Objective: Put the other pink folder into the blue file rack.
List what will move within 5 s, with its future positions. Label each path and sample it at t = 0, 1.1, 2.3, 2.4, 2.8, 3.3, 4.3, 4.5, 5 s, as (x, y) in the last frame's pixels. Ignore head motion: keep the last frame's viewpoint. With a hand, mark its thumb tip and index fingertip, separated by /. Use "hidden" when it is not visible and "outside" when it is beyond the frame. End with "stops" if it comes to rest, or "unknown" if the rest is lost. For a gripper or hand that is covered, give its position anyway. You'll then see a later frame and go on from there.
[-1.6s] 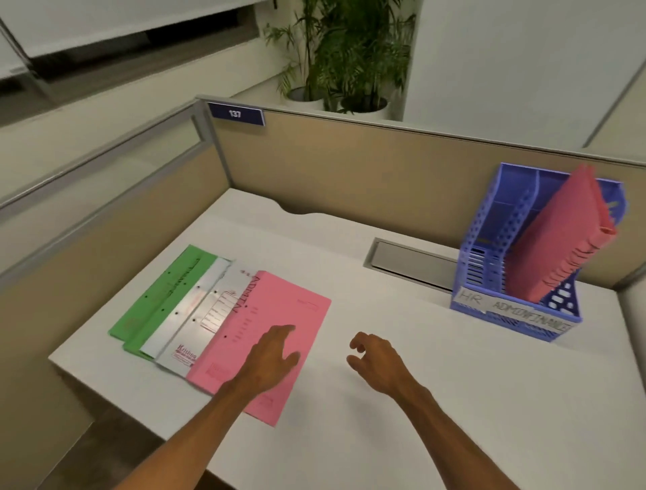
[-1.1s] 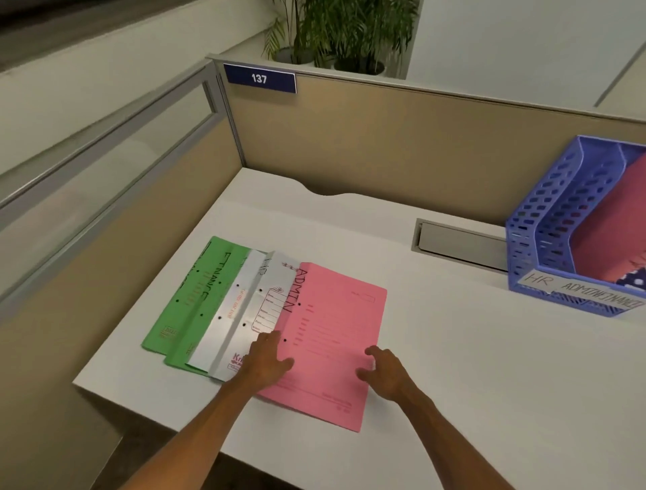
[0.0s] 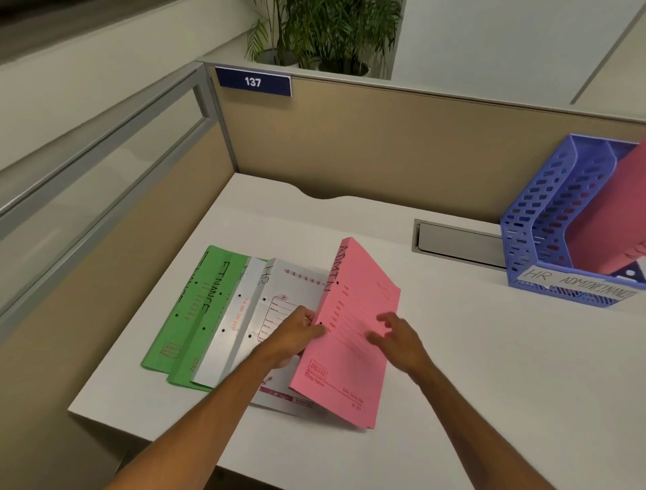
pink ADMIN folder: (349, 328) outside outside outside outside outside (621, 188) (616, 188) (629, 186)
left hand: (326, 327)/(318, 322) outside outside outside outside outside (625, 250)/(622, 199) (625, 248)/(624, 206) (619, 246)/(633, 189)
right hand: (367, 333)/(378, 317) outside outside outside outside outside outside outside outside

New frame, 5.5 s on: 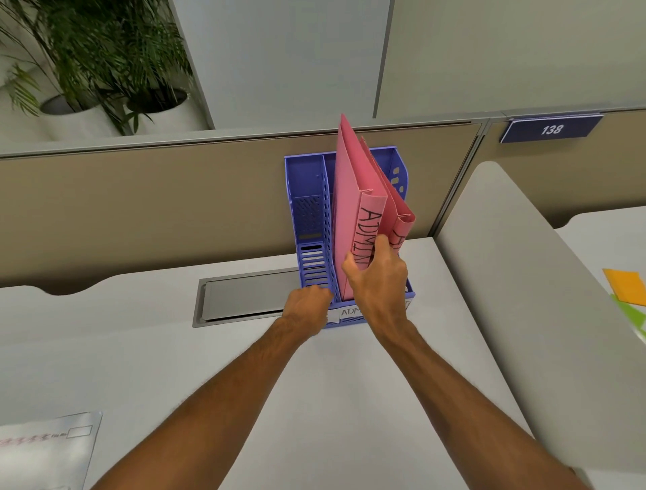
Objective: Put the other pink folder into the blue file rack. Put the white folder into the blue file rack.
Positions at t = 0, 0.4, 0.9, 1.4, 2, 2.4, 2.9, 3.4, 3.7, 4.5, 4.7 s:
pink ADMIN folder: (356, 212) (351, 223) (352, 223) (351, 221) (346, 238) stops
white HR folder with magenta print: (45, 455) (45, 455) (45, 455) (45, 455) (45, 455) (45, 455) outside outside outside (200, 359) (250, 341)
left hand: (325, 313)/(327, 296) (327, 319)/(326, 292) (332, 320)/(330, 291) (321, 319)/(314, 288) outside/(49, 470) outside outside outside outside outside/(139, 473) outside/(211, 456)
right hand: (346, 254)/(368, 241) (339, 268)/(359, 256) (340, 273)/(360, 260) (339, 298)/(346, 292) (152, 467)/(159, 451) outside outside outside outside outside/(172, 414) (160, 477)/(240, 406)

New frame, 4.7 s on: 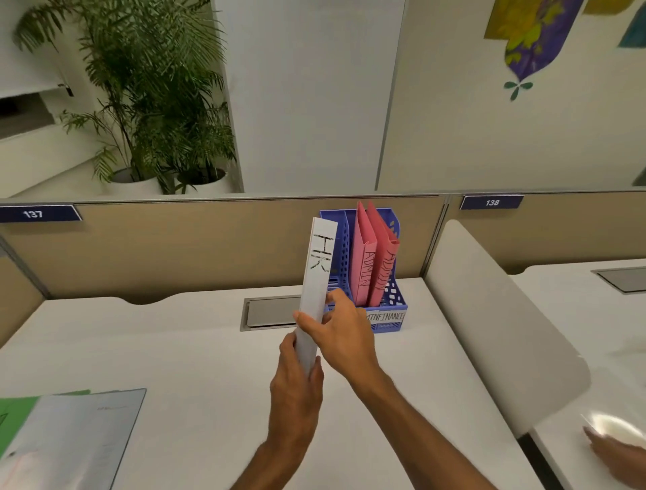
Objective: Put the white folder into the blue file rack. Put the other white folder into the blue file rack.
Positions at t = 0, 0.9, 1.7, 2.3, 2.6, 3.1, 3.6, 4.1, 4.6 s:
white HR folder with magenta print: (316, 288) (382, 203) (354, 223) (331, 240) (327, 255) (327, 259) (326, 268) stops
left hand: (326, 358)/(298, 338) (346, 313)/(323, 276) (335, 337)/(333, 305) (333, 336)/(331, 307) (330, 335)/(331, 307) (331, 339)/(328, 308) (294, 351)/(287, 328) (122, 478)/(120, 454) outside
right hand: (295, 311)/(321, 298) (365, 232)/(391, 217) (345, 245)/(362, 236) (327, 269)/(339, 260) (324, 283)/(337, 271) (331, 298)/(342, 282) (332, 335)/(332, 330) (211, 418)/(207, 410) outside/(87, 474)

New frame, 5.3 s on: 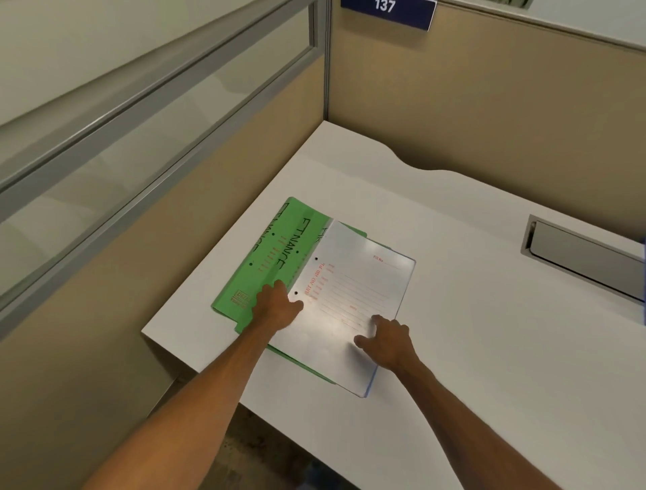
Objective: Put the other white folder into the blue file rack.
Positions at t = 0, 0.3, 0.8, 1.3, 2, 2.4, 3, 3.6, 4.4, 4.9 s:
white HR folder with orange print: (341, 305) (343, 295) (449, 245) outside outside outside outside outside outside outside
left hand: (300, 299)/(284, 294) (305, 285)/(294, 286) (418, 255)/(404, 252) outside outside outside outside outside outside outside
right hand: (357, 336)/(373, 326) (373, 327)/(384, 323) (456, 216)/(454, 225) outside outside outside outside outside outside outside

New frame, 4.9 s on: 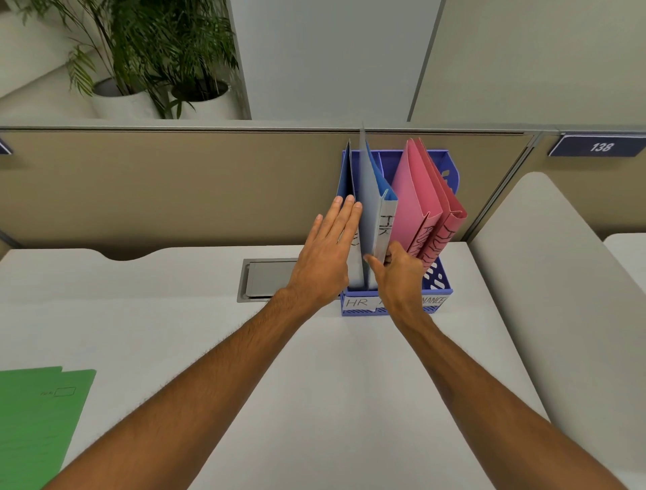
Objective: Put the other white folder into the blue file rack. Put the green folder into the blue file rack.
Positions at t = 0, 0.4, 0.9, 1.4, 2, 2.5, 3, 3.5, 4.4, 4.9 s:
white HR folder with orange print: (376, 212) (365, 226) stops
green FINANCE folder: (40, 424) (40, 424) (40, 424) (40, 424) (40, 424) (40, 424) outside outside (74, 375) (250, 340)
left hand: (335, 255)/(353, 201) (346, 253)/(356, 201) (345, 267)/(348, 207) (207, 372)/(196, 321) outside outside outside outside outside outside/(196, 483)
right hand: (366, 256)/(382, 253) (355, 275)/(369, 262) (369, 282)/(381, 276) (301, 328)/(305, 319) (31, 445)/(42, 430) outside outside/(13, 477) outside outside outside

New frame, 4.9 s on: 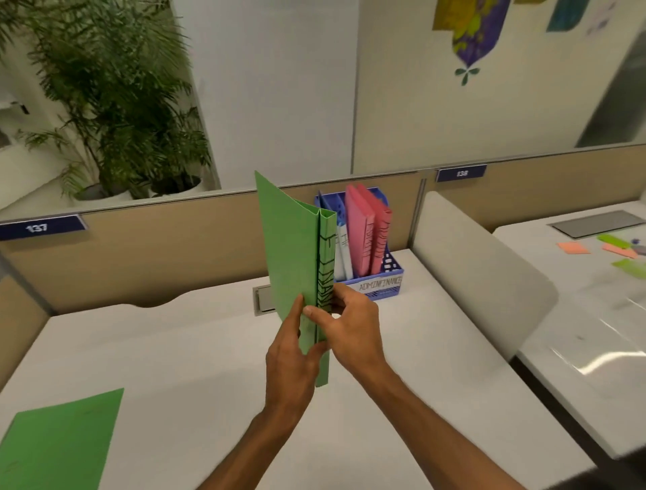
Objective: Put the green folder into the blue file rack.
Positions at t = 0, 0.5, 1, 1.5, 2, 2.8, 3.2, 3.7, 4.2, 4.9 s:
green FINANCE folder: (298, 268) (361, 202) (428, 129) (425, 137) (399, 175) (389, 203) (383, 202) (386, 207) (381, 219) (375, 230)
left hand: (330, 339)/(299, 294) (379, 283)/(361, 231) (445, 210)/(425, 158) (443, 205)/(430, 162) (398, 233)/(392, 200) (385, 237)/(387, 204) (391, 229)/(388, 203) (407, 204)/(393, 168) (398, 211)/(386, 185) (392, 222)/(380, 202)
right hand: (307, 305)/(316, 283) (374, 244)/(387, 226) (441, 170)/(453, 152) (444, 174)/(450, 161) (412, 203)/(418, 198) (394, 221)/(399, 210) (391, 219)/(394, 207) (389, 226)/(392, 214) (381, 236)/(387, 223) (380, 254)/(382, 241)

